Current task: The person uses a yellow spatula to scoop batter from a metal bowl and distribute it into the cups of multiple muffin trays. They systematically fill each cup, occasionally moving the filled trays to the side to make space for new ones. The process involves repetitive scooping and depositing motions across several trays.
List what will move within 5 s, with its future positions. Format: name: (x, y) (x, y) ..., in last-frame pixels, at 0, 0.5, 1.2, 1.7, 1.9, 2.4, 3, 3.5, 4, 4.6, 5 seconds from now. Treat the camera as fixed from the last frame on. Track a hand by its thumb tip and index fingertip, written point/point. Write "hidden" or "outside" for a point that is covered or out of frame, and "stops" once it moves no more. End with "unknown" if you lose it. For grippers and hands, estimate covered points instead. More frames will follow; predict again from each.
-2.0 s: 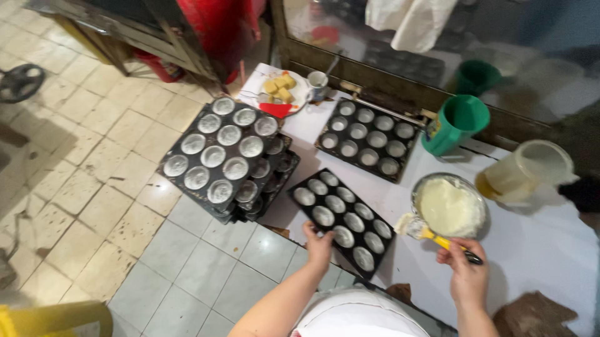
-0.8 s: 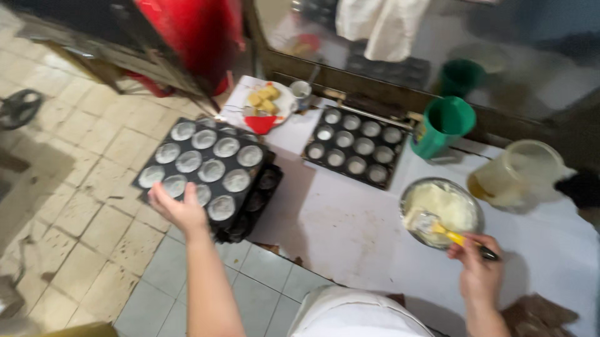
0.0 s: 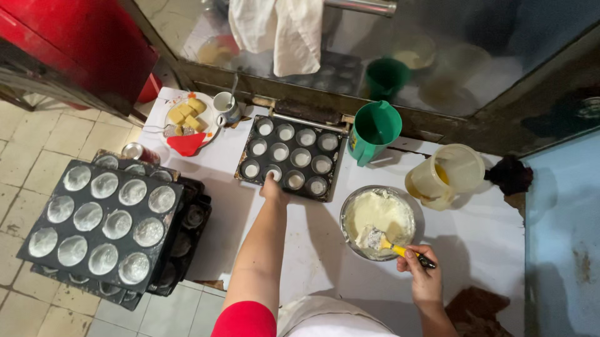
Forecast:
black twelve-cup muffin tray: (291, 156) (284, 145) (265, 262) (291, 266) (296, 263) (302, 259) stops
yellow spatula brush with black grip: (395, 248) (403, 229) (388, 230) (381, 234) (391, 231) (408, 232) (309, 247) (314, 278) (342, 298) (338, 271) (335, 239)
left hand: (272, 171)/(271, 179) (271, 164)/(262, 163) (241, 298)/(235, 288) (285, 319)/(288, 314) (287, 321)/(292, 320) (272, 317)/(265, 273) (271, 315)/(271, 272) stops
right hand: (410, 252)/(408, 249) (405, 236)/(410, 233) (382, 224)/(387, 224) (376, 228)/(384, 228) (393, 231)/(397, 230) (429, 240)/(419, 241) (309, 254)/(312, 248) (319, 288)/(323, 283) (345, 307)/(349, 301) (338, 277)/(343, 272) (330, 244)/(334, 241)

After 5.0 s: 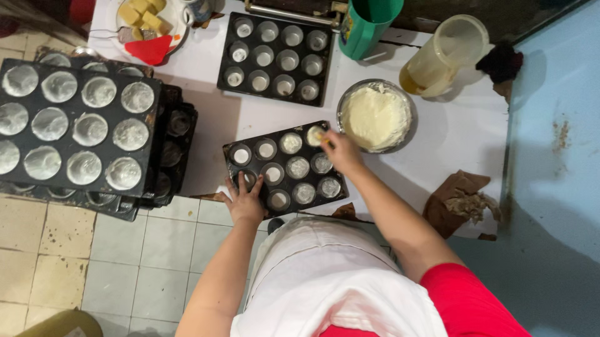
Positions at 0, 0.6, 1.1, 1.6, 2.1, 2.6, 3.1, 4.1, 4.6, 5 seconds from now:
black twelve-cup muffin tray: (285, 169) (285, 169) (285, 169) (301, 169) stops
yellow spatula brush with black grip: (323, 139) (383, 131) (387, 128) (370, 130) (289, 151) (298, 183) (339, 158) (398, 128) (345, 131) (264, 155)
left hand: (265, 216)/(261, 176) (273, 214)/(273, 175) (269, 206)/(255, 171) (270, 219)/(248, 174) (265, 222)/(249, 173) (265, 222)/(250, 173) (265, 222)/(249, 172) (263, 223)/(248, 173) stops
right hand: (319, 143)/(323, 141) (379, 127)/(386, 126) (387, 128)/(394, 128) (390, 131)/(385, 133) (291, 158)/(294, 153) (303, 190)/(306, 186) (348, 161)/(351, 161) (411, 130)/(411, 131) (363, 130)/(359, 132) (267, 160)/(270, 154)

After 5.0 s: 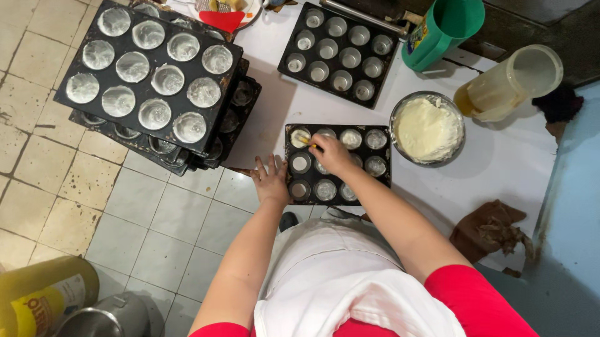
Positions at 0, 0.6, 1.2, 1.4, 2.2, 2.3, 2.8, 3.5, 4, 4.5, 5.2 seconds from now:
yellow spatula brush with black grip: (307, 141) (312, 175) (377, 130) (368, 131) (354, 135) (355, 135) (357, 133) (361, 153) (360, 160) stops
left hand: (290, 202)/(285, 160) (291, 201)/(287, 160) (290, 202)/(285, 160) (288, 200)/(284, 159) (285, 201)/(282, 161) (286, 203)/(282, 161) (280, 195)/(281, 160) (281, 191)/(282, 160) (283, 194)/(282, 158) (283, 192)/(283, 159) (280, 189)/(282, 157)
right hand: (310, 146)/(313, 141) (314, 178)/(317, 175) (382, 130)/(384, 130) (370, 134)/(375, 131) (356, 130)/(359, 129) (354, 126)/(358, 126) (360, 136)/(360, 130) (361, 152)/(366, 149) (361, 166)/(362, 158) (357, 166)/(355, 159) (354, 156)/(358, 156)

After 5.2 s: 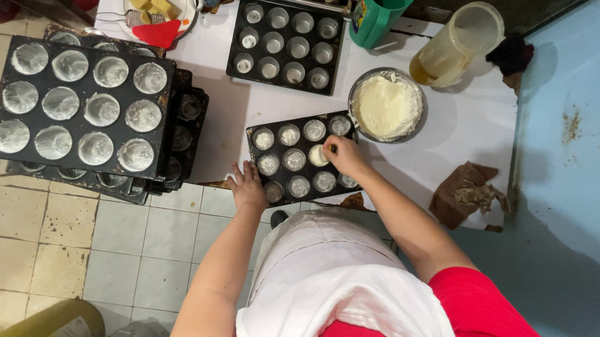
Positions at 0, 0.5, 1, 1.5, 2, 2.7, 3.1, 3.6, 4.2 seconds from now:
black twelve-cup muffin tray: (306, 157) (306, 157) (306, 157) (306, 157) (302, 158) (281, 162) stops
yellow spatula brush with black grip: (327, 151) (334, 189) (336, 178) (338, 181) (332, 173) (390, 117) (396, 122) (322, 137) (321, 130)
left hand: (257, 196)/(252, 164) (264, 204)/(253, 164) (261, 199)/(254, 163) (265, 202)/(253, 164) (259, 178)/(239, 165) (277, 192)/(278, 174) stops
right hand: (322, 151)/(327, 149) (340, 197)/(337, 192) (336, 184)/(340, 180) (338, 190)/(339, 183) (331, 173)/(334, 170) (388, 116)/(393, 115) (408, 121)/(404, 124) (323, 143)/(326, 138) (318, 130)/(321, 129)

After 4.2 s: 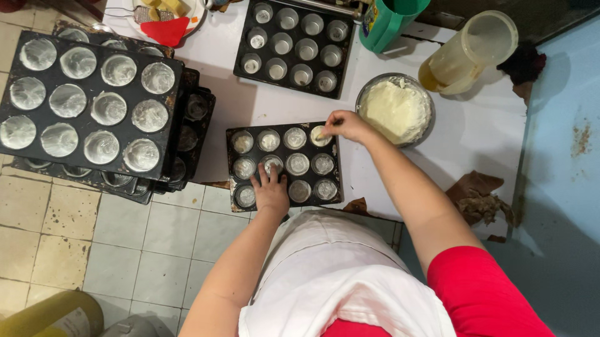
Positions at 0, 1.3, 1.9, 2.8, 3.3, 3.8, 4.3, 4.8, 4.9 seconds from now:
yellow spatula brush with black grip: (327, 131) (333, 151) (330, 159) (331, 157) (355, 141) (400, 121) (402, 145) (334, 193) (335, 189)
right hand: (325, 131)/(328, 129) (334, 153)/(339, 150) (334, 165)/(333, 158) (335, 163)/(333, 156) (356, 137)/(359, 134) (398, 118)/(403, 117) (420, 143)/(415, 146) (336, 201)/(337, 196) (336, 199)/(338, 193)

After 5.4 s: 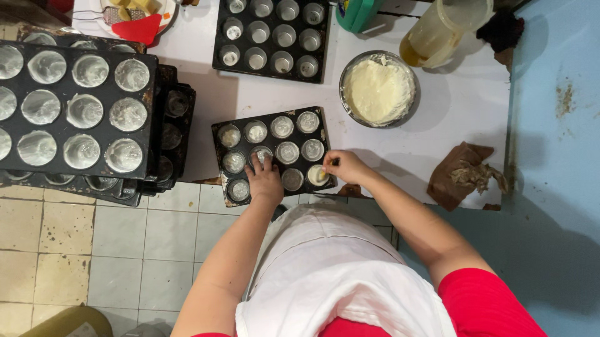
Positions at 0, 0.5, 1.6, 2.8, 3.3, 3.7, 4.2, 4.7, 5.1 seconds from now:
black twelve-cup muffin tray: (275, 154) (275, 154) (273, 156) (261, 159) (285, 159) stops
yellow spatula brush with black grip: (325, 170) (327, 173) (344, 168) (374, 99) (383, 100) (391, 110) (308, 127) (305, 125) (300, 123)
left hand: (276, 179)/(273, 165) (276, 179)/(273, 166) (276, 158)/(277, 149) (238, 190)/(243, 186) (283, 199)/(281, 190) (266, 185)/(264, 151) (258, 179)/(262, 152) (256, 173)/(262, 152) (256, 173)/(262, 152)
right hand: (322, 169)/(325, 166) (330, 180)/(328, 171) (350, 176)/(349, 170) (372, 100)/(376, 97) (384, 106)/(388, 103) (409, 109)/(402, 112) (311, 133)/(313, 128) (309, 128)/(306, 121) (297, 119)/(300, 116)

